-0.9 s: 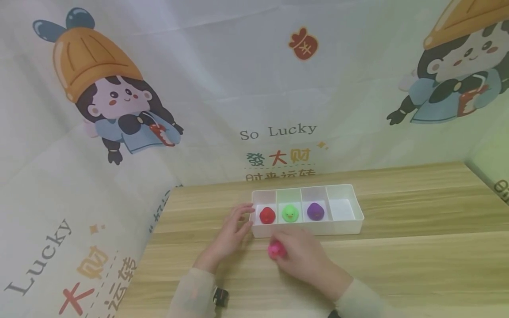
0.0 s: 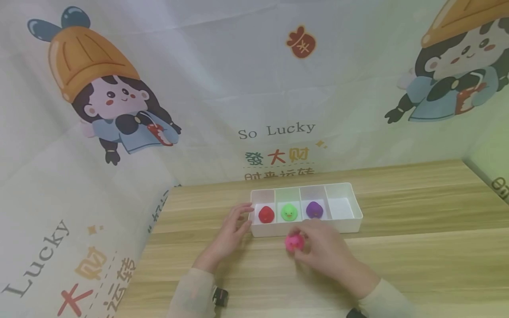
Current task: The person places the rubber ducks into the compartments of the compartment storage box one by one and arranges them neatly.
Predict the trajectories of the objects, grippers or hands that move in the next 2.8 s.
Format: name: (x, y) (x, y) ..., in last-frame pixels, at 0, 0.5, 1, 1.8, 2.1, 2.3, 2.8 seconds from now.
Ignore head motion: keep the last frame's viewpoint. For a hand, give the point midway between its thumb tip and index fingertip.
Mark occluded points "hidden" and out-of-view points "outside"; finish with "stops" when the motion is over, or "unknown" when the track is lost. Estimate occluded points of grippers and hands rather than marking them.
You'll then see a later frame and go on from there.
pink rubber duck: (294, 242) (302, 234) (312, 222) (336, 207) stops
right hand: (283, 238) (291, 229) (303, 218) (326, 205) (331, 202) (329, 201) (325, 201)

